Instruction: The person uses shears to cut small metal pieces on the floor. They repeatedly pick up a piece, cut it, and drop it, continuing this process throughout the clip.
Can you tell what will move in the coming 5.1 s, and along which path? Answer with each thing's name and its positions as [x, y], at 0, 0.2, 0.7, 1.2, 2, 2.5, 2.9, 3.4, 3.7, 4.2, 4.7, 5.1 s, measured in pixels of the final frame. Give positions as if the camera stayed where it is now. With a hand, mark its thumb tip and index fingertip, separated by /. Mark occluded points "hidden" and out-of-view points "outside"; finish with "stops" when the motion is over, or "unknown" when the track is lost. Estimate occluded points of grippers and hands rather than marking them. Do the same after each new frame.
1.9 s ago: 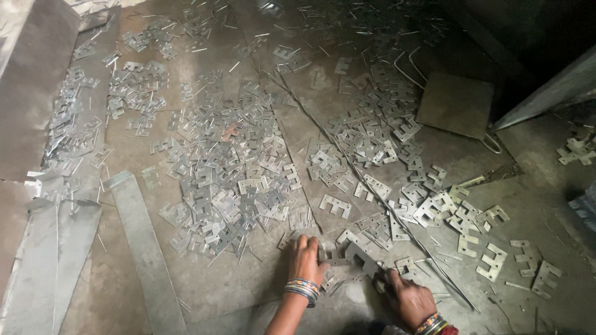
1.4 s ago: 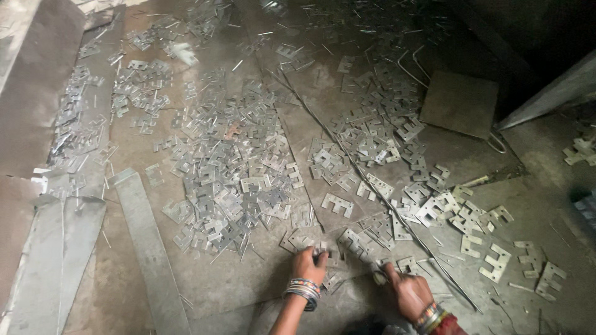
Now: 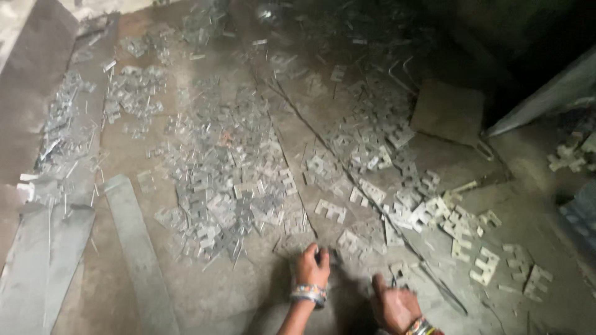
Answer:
flat notched metal hand tool: [363, 287] [361, 287] [360, 287] [357, 269] [356, 277] [362, 273] [417, 254] [449, 199] [422, 238] [371, 276] [360, 278] [356, 280]
long looped metal wire: [362, 191] [362, 191] [362, 191] [362, 191] [362, 191] [362, 191] [362, 191] [368, 146] [374, 166] stops
E-shaped metal plate: [329, 256] [328, 257] [326, 261] [323, 262] [319, 263] [302, 250] hidden hidden hidden hidden hidden hidden
E-shaped metal plate: hidden hidden hidden hidden hidden hidden hidden [394, 204] [384, 213] [331, 254] stops
left hand: [326, 249]/[319, 247] [324, 251]/[321, 257] [324, 258]/[319, 255] [322, 258]/[319, 260] [319, 264]/[317, 265] [287, 253]/[273, 258] [357, 252]/[349, 246] [391, 219]/[384, 201] [382, 219]/[371, 207] [326, 246]/[322, 253] [325, 244]/[315, 252] [324, 241]/[312, 244]
right hand: [375, 302]/[377, 282] [369, 301]/[371, 278] [369, 299]/[369, 285] [367, 293]/[370, 271] [369, 297]/[374, 290] [377, 299]/[379, 284] [427, 279]/[433, 262] [457, 224]/[458, 217] [436, 263]/[435, 248] [390, 301]/[386, 283] [382, 305]/[378, 285] [397, 308]/[378, 283]

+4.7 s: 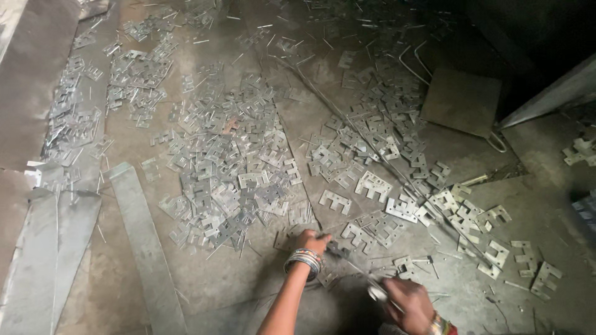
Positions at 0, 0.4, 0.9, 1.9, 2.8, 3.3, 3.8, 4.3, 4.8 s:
flat notched metal hand tool: [365, 276] [360, 276] [381, 279] [431, 254] [433, 251] [421, 259] [424, 255] [366, 278] [357, 280]
E-shaped metal plate: hidden hidden hidden [377, 236] [391, 248] [388, 257] [357, 270] [329, 258] [327, 259]
left hand: [330, 240]/[320, 247] [329, 237]/[316, 239] [334, 239]/[319, 235] [322, 233]/[324, 233] [388, 294]/[382, 263] [381, 270]/[375, 251] [345, 272]/[341, 261] [319, 241]/[311, 245] [322, 243]/[313, 243]
right hand: [386, 303]/[383, 283] [401, 306]/[383, 280] [394, 301]/[388, 282] [431, 282]/[434, 271] [433, 279]/[435, 269] [426, 290]/[430, 274] [431, 284]/[435, 271] [386, 308]/[382, 290] [400, 307]/[383, 286]

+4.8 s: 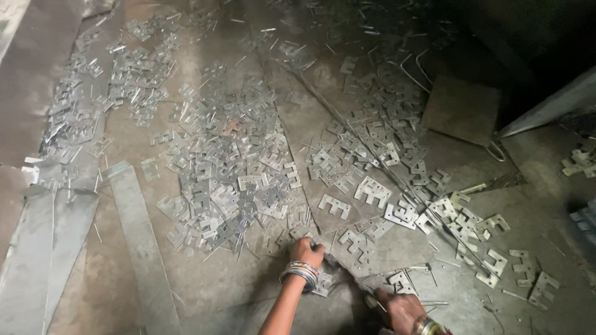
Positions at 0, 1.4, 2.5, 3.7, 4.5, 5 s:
flat notched metal hand tool: [358, 283] [371, 278] [402, 253] [401, 252] [396, 252] [370, 286]
wide E-shaped metal plate with holes: [372, 192] [372, 192] [371, 179] [367, 191] [367, 215] [367, 215]
left hand: [323, 244]/[313, 244] [313, 242]/[303, 238] [379, 188]/[381, 172] [374, 196]/[366, 170] [323, 239]/[322, 245] [321, 237]/[315, 238]
right hand: [400, 311]/[383, 289] [381, 303]/[382, 287] [409, 278]/[413, 263] [406, 279]/[410, 265] [401, 277]/[405, 261] [378, 300]/[371, 281]

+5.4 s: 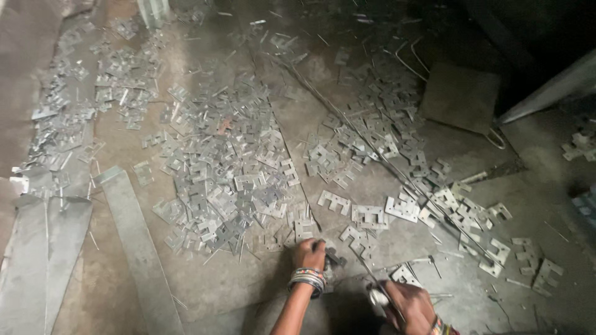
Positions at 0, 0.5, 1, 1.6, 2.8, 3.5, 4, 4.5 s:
flat notched metal hand tool: [374, 280] [361, 285] [367, 283] [368, 288] [371, 286] [375, 278] [362, 291] [357, 287]
right hand: [388, 306]/[380, 284] [390, 316]/[387, 297] [381, 316]/[371, 292] [383, 308]/[378, 285] [384, 318]/[380, 292] [384, 305]/[379, 290] [382, 310]/[380, 298] [383, 304]/[373, 288]

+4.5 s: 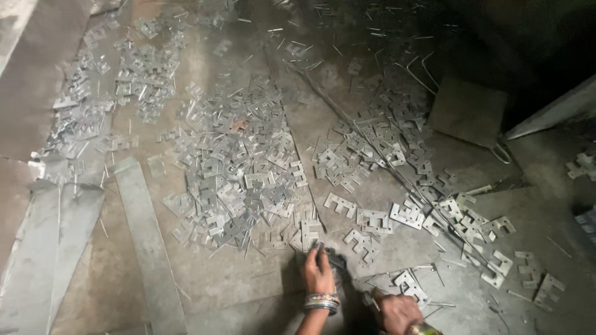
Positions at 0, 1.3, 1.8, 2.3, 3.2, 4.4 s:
flat notched metal hand tool: [359, 286] [358, 281] [391, 249] stops
E-shaped metal plate: [332, 257] [325, 253] [309, 241] hidden hidden hidden
E-shaped metal plate: hidden hidden hidden [347, 173] [362, 170] [349, 258]
left hand: [322, 246]/[321, 242] [326, 253]/[328, 256] [292, 231]/[283, 235] [342, 183]/[336, 177] [367, 180]/[353, 164] [343, 258]/[338, 251]
right hand: [383, 304]/[374, 288] [369, 309]/[370, 293] [400, 271]/[406, 265] [403, 271]/[404, 254] [398, 264]/[404, 259] [400, 271]/[404, 260]

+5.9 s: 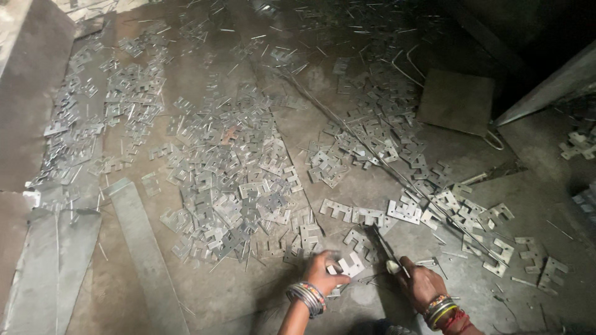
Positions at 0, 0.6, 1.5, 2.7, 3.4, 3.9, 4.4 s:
flat notched metal hand tool: [386, 249] [379, 254] [381, 254] [362, 272] [396, 240] [390, 240] [391, 240]
E-shaped metal plate: [347, 267] [342, 269] [335, 257] [336, 257] [326, 259] stops
left hand: [347, 282]/[340, 255] [338, 271]/[331, 272] [329, 239]/[323, 248] [326, 237]/[321, 246] [310, 231]/[297, 240] [310, 165]/[315, 157] [313, 172]/[317, 164]
right hand: [397, 272]/[402, 263] [396, 276]/[402, 267] [396, 276]/[391, 261] [396, 296]/[384, 280] [406, 265]/[408, 257] [401, 262]/[405, 255] [401, 263]/[405, 255]

